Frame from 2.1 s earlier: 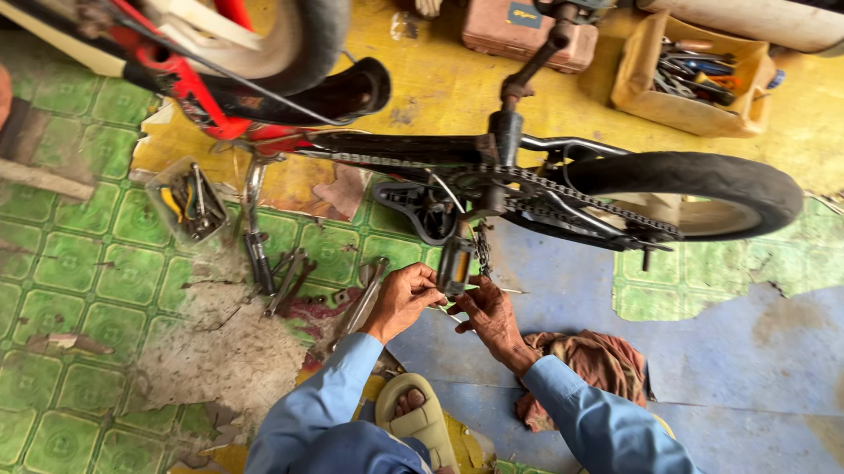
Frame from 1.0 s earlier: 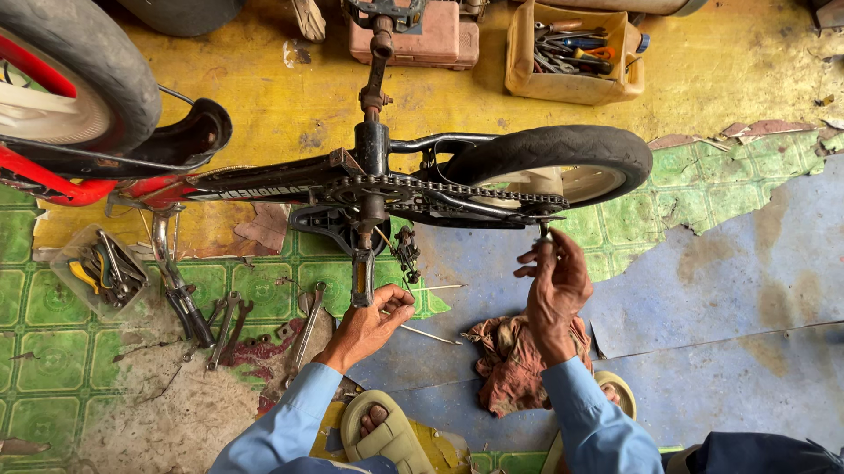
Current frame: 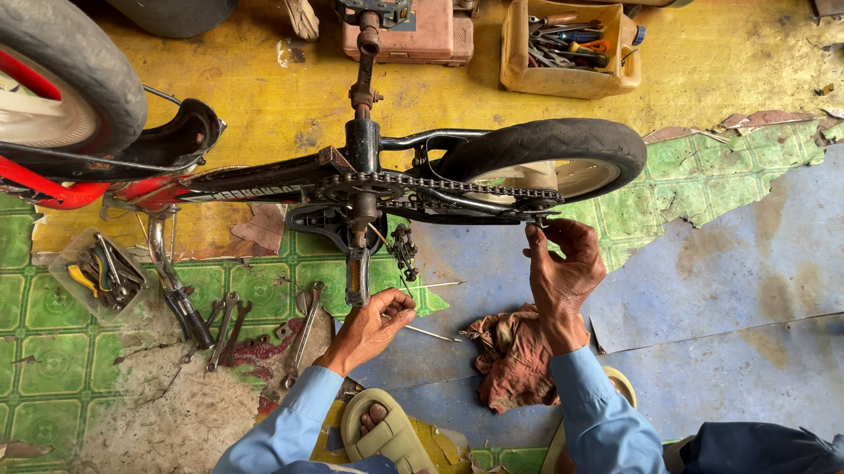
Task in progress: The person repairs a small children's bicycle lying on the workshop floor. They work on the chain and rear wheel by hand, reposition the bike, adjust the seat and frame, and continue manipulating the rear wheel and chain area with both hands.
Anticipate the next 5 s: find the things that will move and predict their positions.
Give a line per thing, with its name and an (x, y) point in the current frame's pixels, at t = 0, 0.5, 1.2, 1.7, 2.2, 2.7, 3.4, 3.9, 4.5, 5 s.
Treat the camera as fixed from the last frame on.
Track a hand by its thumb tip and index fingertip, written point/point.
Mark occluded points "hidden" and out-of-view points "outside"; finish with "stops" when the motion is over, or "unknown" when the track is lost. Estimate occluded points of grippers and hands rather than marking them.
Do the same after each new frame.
small metal axle nut: hidden hidden hidden hidden (372, 310) (441, 301) (501, 256) (541, 226) (540, 231) (543, 234)
left hand: (413, 315)/(413, 310) (412, 317)/(412, 312) (306, 348)/(303, 339) (261, 345)/(256, 332) (369, 319)/(367, 321) (431, 295)/(433, 301) (557, 243)/(574, 222) (550, 230)/(568, 211) (549, 236)/(556, 226) (548, 231)/(547, 227)
right hand: (533, 227)/(553, 223) (528, 221)/(553, 218) (480, 263)/(502, 257) (439, 292)/(446, 281) (392, 334)/(373, 312) (448, 307)/(443, 296) (554, 231)/(554, 230) (551, 226)/(547, 226) (548, 234)/(542, 228) (543, 243)/(538, 230)

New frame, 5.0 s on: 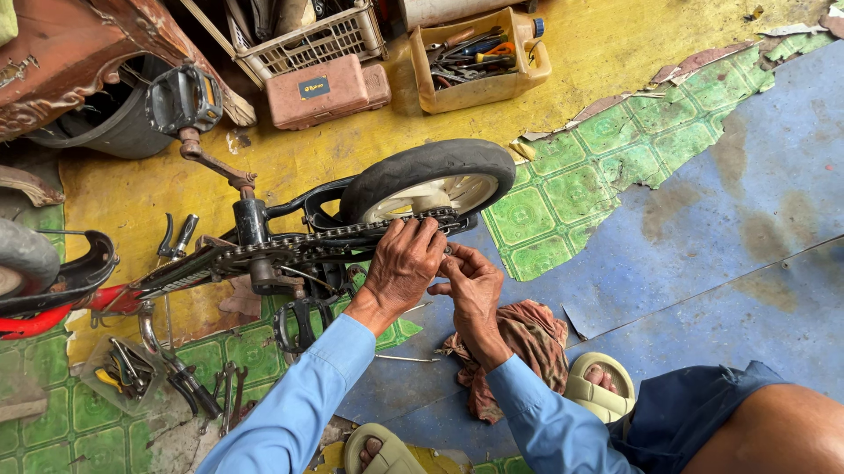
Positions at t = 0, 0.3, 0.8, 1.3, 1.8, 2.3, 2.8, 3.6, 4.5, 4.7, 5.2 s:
right hand: (448, 257)/(446, 245) (445, 256)/(449, 247) (440, 256)/(448, 254) (441, 256)/(449, 250) (442, 258)/(449, 250) (447, 251)/(444, 267) (470, 259)/(443, 262) (476, 244)/(446, 250) (444, 255)/(442, 260) (458, 246)/(437, 268) (451, 251)/(442, 257)

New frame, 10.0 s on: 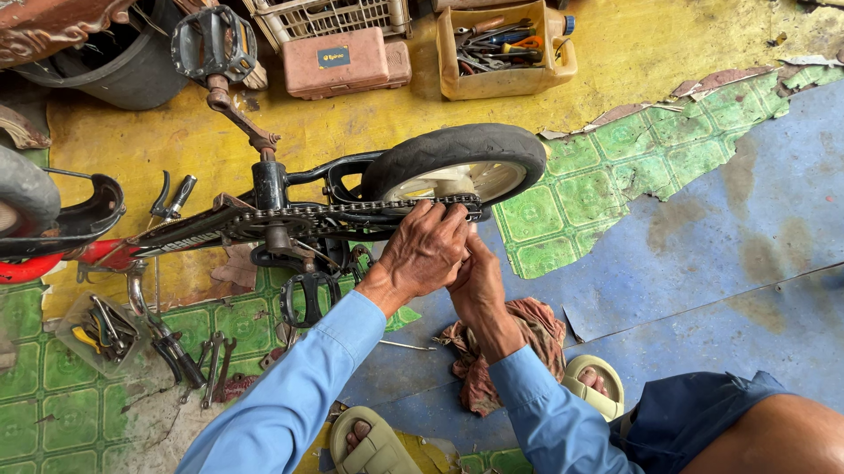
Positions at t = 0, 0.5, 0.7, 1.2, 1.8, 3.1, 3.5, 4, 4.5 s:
left hand: (458, 248)/(451, 235) (452, 243)/(449, 238) (454, 256)/(451, 240) (451, 245)/(446, 239) (463, 245)/(452, 246) (475, 240)/(465, 229) (457, 265)/(454, 254) (179, 381)/(185, 374) (244, 380)/(236, 371)
right hand: (474, 230)/(456, 233) (477, 224)/(463, 245) (475, 233)/(456, 245) (478, 223)/(465, 249) (475, 226)/(460, 228) (466, 230)/(444, 217) (475, 221)/(446, 227) (511, 235)/(472, 241) (419, 283)/(408, 300)

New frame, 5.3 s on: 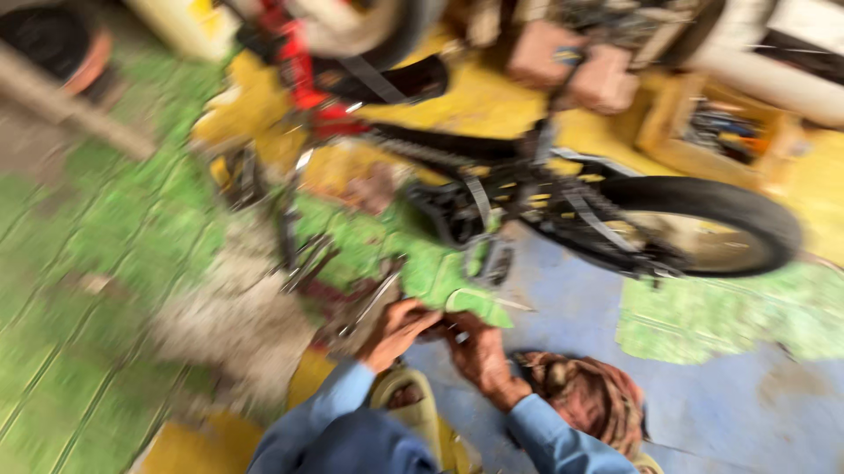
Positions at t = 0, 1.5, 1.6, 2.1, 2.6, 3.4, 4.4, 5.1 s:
small silver washer: hidden (801, 129) (770, 132) (691, 167) (707, 172) (692, 179) hidden hidden
small dark axle nut: hidden (824, 132) (794, 136) hidden hidden hidden hidden hidden
left hand: (432, 316)/(430, 315) (807, 137)/(787, 128) (779, 138)/(757, 132) (692, 174)/(686, 170) (711, 174)/(704, 172) (702, 181)/(687, 179) (680, 195)/(660, 196) (670, 193)/(649, 191)
right hand: (441, 329)/(443, 317) (830, 146)/(807, 139) (801, 150)/(779, 144) (711, 195)/(685, 196) (719, 210)/(686, 206) (741, 203)/(708, 199) (701, 188)/(683, 181) (710, 183)/(690, 189)

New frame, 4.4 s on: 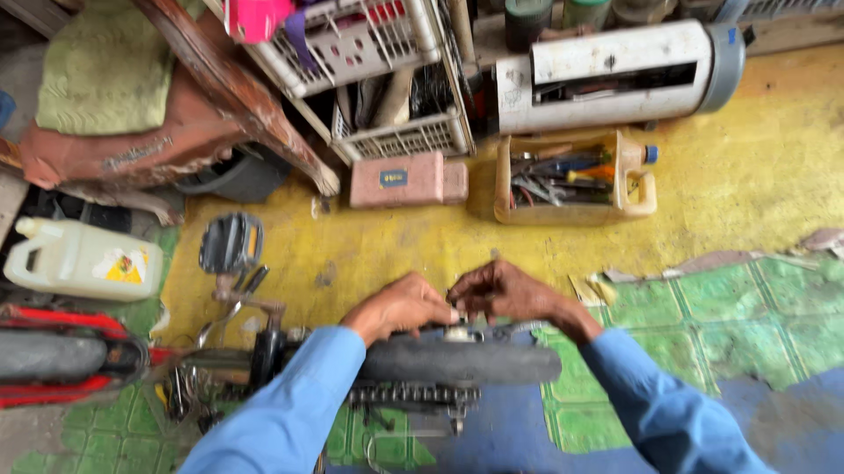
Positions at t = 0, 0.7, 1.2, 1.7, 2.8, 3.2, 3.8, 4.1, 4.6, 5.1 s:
left hand: (454, 317)/(446, 319) (448, 315)/(435, 317) (448, 317)/(438, 313) (430, 327)/(445, 314) (433, 324)/(446, 312) (442, 348)/(457, 331) (455, 367)/(464, 349) (451, 367)/(462, 349) (452, 373)/(461, 355) (451, 378)/(464, 359)
right hand: (462, 308)/(450, 302) (452, 310)/(451, 313) (443, 313)/(446, 316) (443, 309)/(455, 315) (449, 309)/(463, 315) (457, 327)/(474, 336) (470, 326)/(486, 349) (469, 324)/(481, 338) (459, 330)/(476, 339) (468, 346)/(465, 340)

